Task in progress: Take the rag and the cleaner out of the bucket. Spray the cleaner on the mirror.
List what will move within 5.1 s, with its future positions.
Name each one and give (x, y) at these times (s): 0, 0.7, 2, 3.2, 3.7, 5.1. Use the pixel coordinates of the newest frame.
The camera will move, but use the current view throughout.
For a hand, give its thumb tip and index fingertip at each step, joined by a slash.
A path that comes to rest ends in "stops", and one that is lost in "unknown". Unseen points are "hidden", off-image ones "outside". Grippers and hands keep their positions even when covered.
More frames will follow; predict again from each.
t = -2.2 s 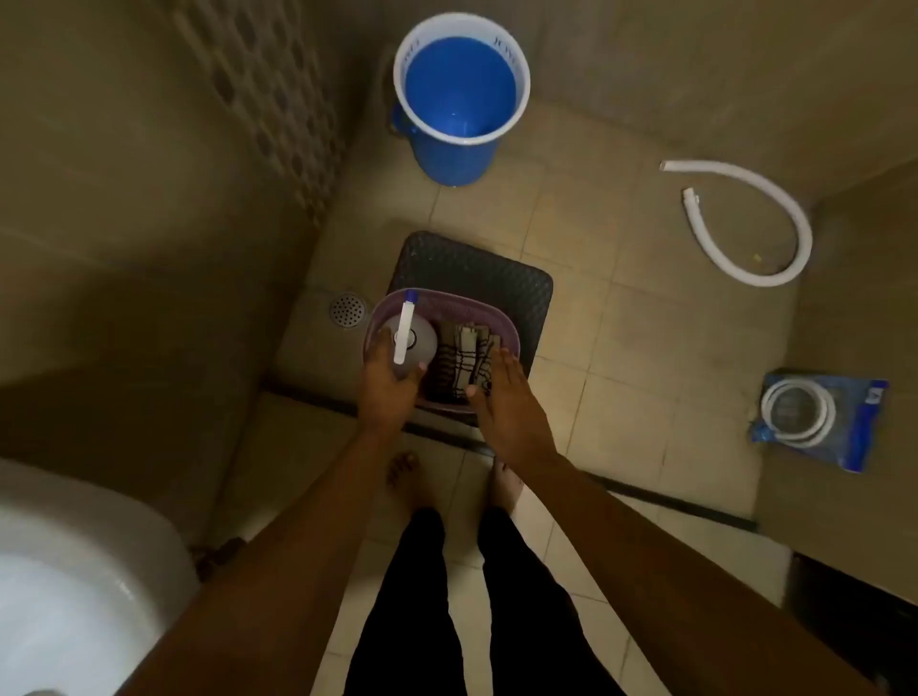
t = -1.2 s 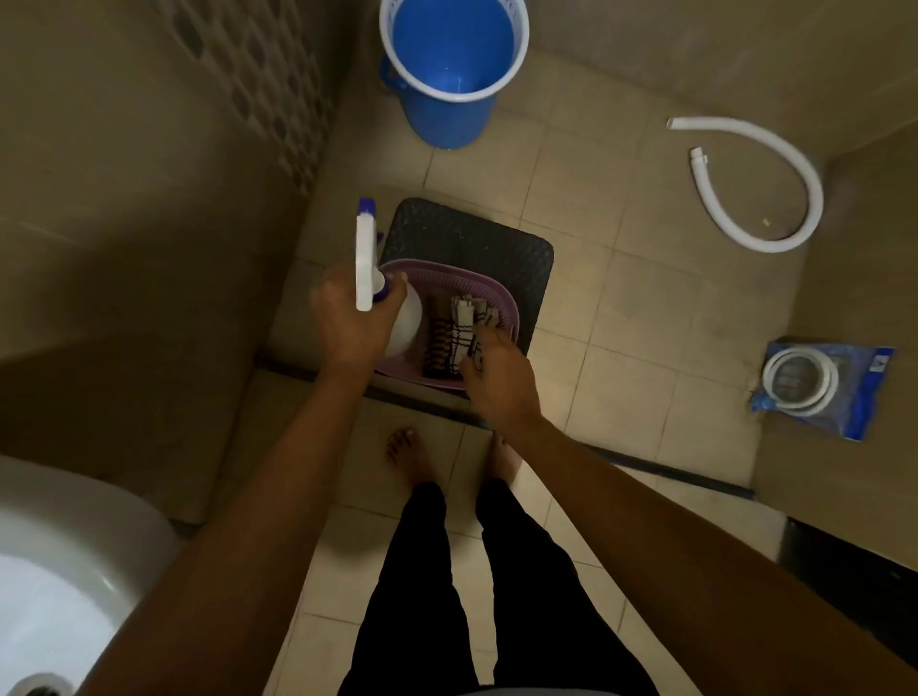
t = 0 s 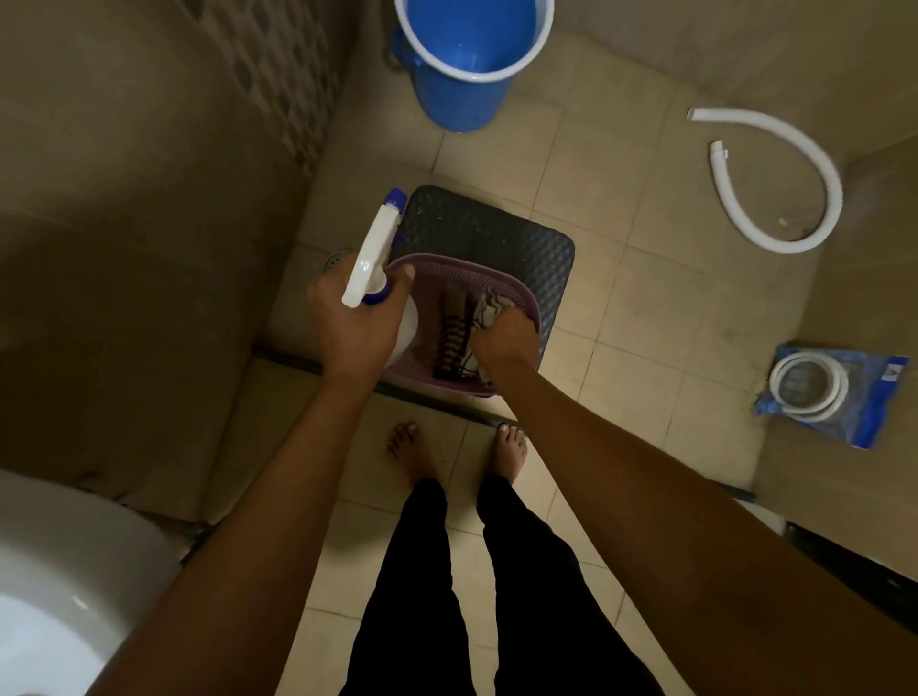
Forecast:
white spray bottle with blue nozzle: (384, 301) (378, 345) hidden hidden hidden hidden
beige plaid rag: (486, 324) (534, 322) hidden hidden hidden hidden
left hand: (409, 267)/(378, 252) (423, 288)/(385, 292) unknown
right hand: (483, 321)/(501, 312) (560, 330)/(527, 291) unknown

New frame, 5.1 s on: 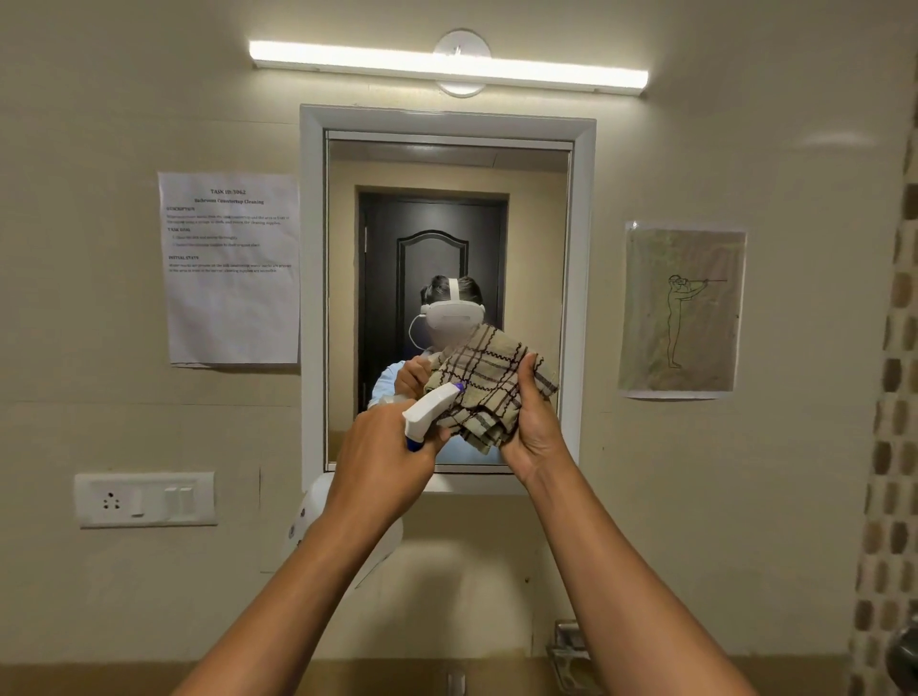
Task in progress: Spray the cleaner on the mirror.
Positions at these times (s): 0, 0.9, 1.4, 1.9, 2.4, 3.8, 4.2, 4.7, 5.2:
white spray bottle with blue nozzle: (380, 502) (368, 456) (332, 332) (345, 314) (480, 332) (400, 452) (501, 491) (347, 536) (365, 599)
beige plaid rag: (488, 385) (537, 367) (605, 297) (625, 290) (668, 304) (641, 356) (665, 384) (602, 404) (586, 427)
left hand: (450, 423)/(424, 394) (408, 358)/(374, 339) (349, 232)/(329, 241) (364, 221)/(339, 222) (507, 236)/(480, 230) (428, 362)/(399, 355) (538, 401)/(506, 388) (374, 446)/(350, 450) (396, 498)/(376, 495)
right hand: (516, 353)/(485, 361) (575, 329)/(537, 332) (643, 253)/(611, 271) (663, 248)/(626, 264) (709, 259)/(662, 276) (676, 307)/(637, 321) (702, 342)/(662, 348) (629, 365)/(595, 372) (616, 389)/(583, 395)

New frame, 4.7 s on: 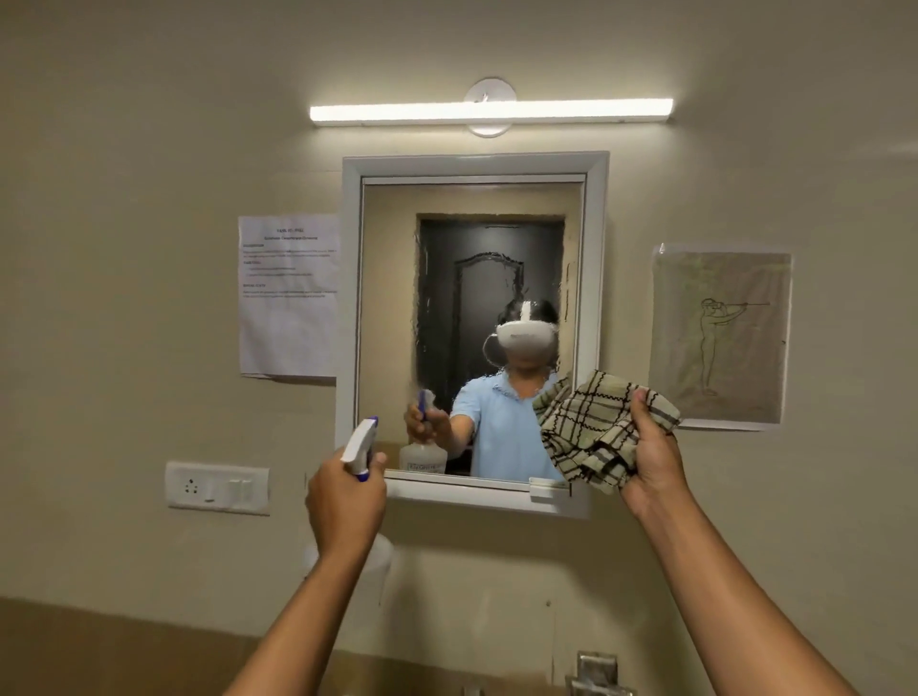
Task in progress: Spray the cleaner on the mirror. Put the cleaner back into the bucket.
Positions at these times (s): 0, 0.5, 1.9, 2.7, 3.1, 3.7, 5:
white spray bottle with blue nozzle: (353, 531) (366, 590) outside outside outside outside outside
beige plaid rag: (605, 428) (589, 450) outside outside outside outside outside
left hand: (381, 453)/(363, 455) (400, 503)/(385, 498) (593, 601)/(580, 610) outside outside outside outside
right hand: (629, 390)/(603, 396) (617, 414)/(589, 418) (835, 676)/(773, 659) outside outside outside outside

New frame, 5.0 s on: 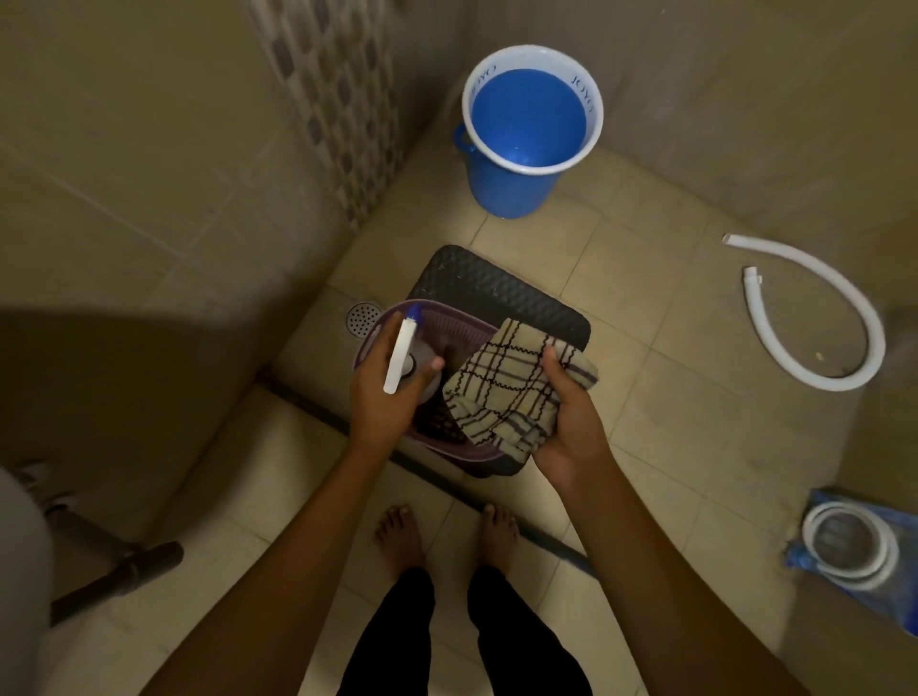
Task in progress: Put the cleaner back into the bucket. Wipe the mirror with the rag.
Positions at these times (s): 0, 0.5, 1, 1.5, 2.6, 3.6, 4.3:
white spray bottle with blue nozzle: (413, 366) (408, 384) (408, 384) (408, 384) hidden hidden hidden
beige plaid rag: (514, 387) (523, 309) hidden hidden hidden hidden hidden
left hand: (443, 361)/(409, 321) (381, 245)/(313, 194) unknown
right hand: (542, 355)/(513, 350) (551, 260)/(507, 253) unknown

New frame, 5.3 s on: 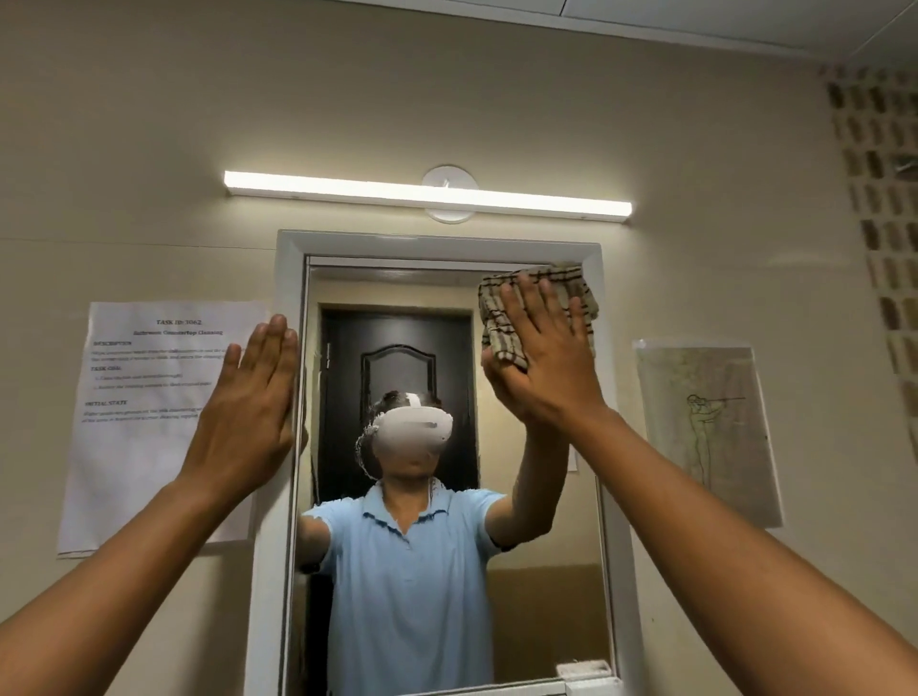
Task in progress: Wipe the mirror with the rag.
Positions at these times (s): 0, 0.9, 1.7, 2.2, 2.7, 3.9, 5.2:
beige plaid rag: (539, 316) (436, 330) (396, 402) (551, 386) (531, 465) (447, 459) (357, 485)
left hand: (286, 401)/(290, 331) (278, 426)/(286, 352) (275, 460)/(284, 387) (283, 464)/(291, 389) (278, 475)/(289, 399) (289, 504)/(288, 431) (269, 552)/(279, 483)
right hand: (493, 348)/(513, 285) (375, 348)/(409, 290) (360, 460)/(362, 396) (506, 410)/(527, 354) (477, 488)/(504, 436) (413, 507)/(415, 447) (295, 521)/(327, 457)

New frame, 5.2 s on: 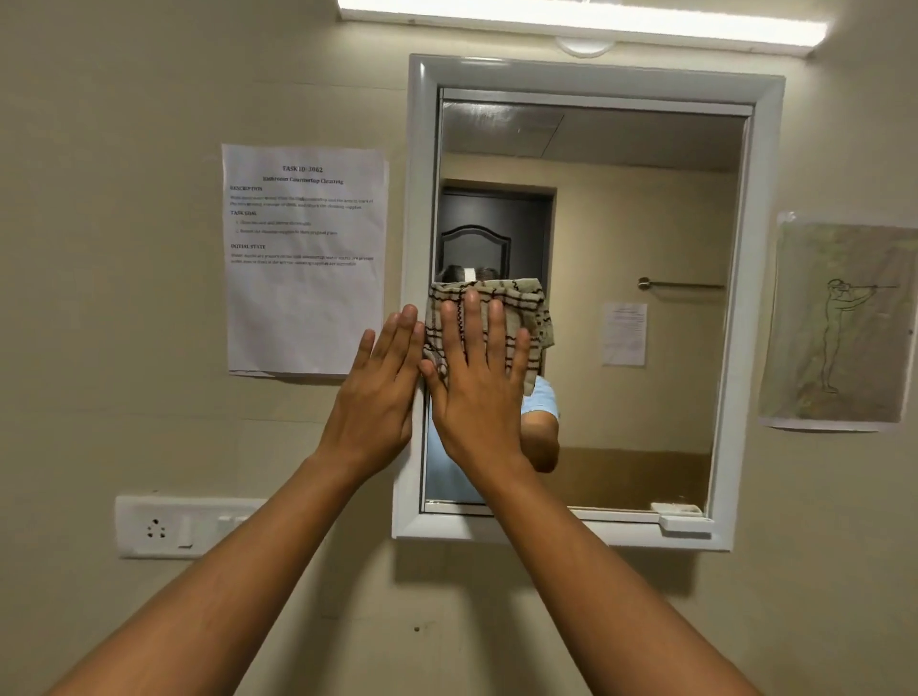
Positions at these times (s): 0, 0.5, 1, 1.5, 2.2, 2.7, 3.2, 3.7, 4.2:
beige plaid rag: (486, 333) (491, 420) (648, 385) (665, 450) (458, 450) (578, 451) (672, 456) (540, 486) (611, 632)
left hand: (411, 381)/(418, 324) (402, 432)/(410, 362) (442, 425)/(417, 365) (465, 427)/(426, 371) (398, 466)/(403, 404) (420, 505)/(436, 436) (422, 506)/(438, 434) (421, 511)/(438, 435) (452, 606)/(454, 527)
right hand: (432, 358)/(458, 305) (455, 465)/(458, 408) (594, 416)/(623, 360) (594, 456)/(657, 415) (409, 478)/(439, 419) (528, 483)/(555, 424) (611, 466)/(659, 421) (517, 525)/(510, 466) (666, 615)/(613, 588)

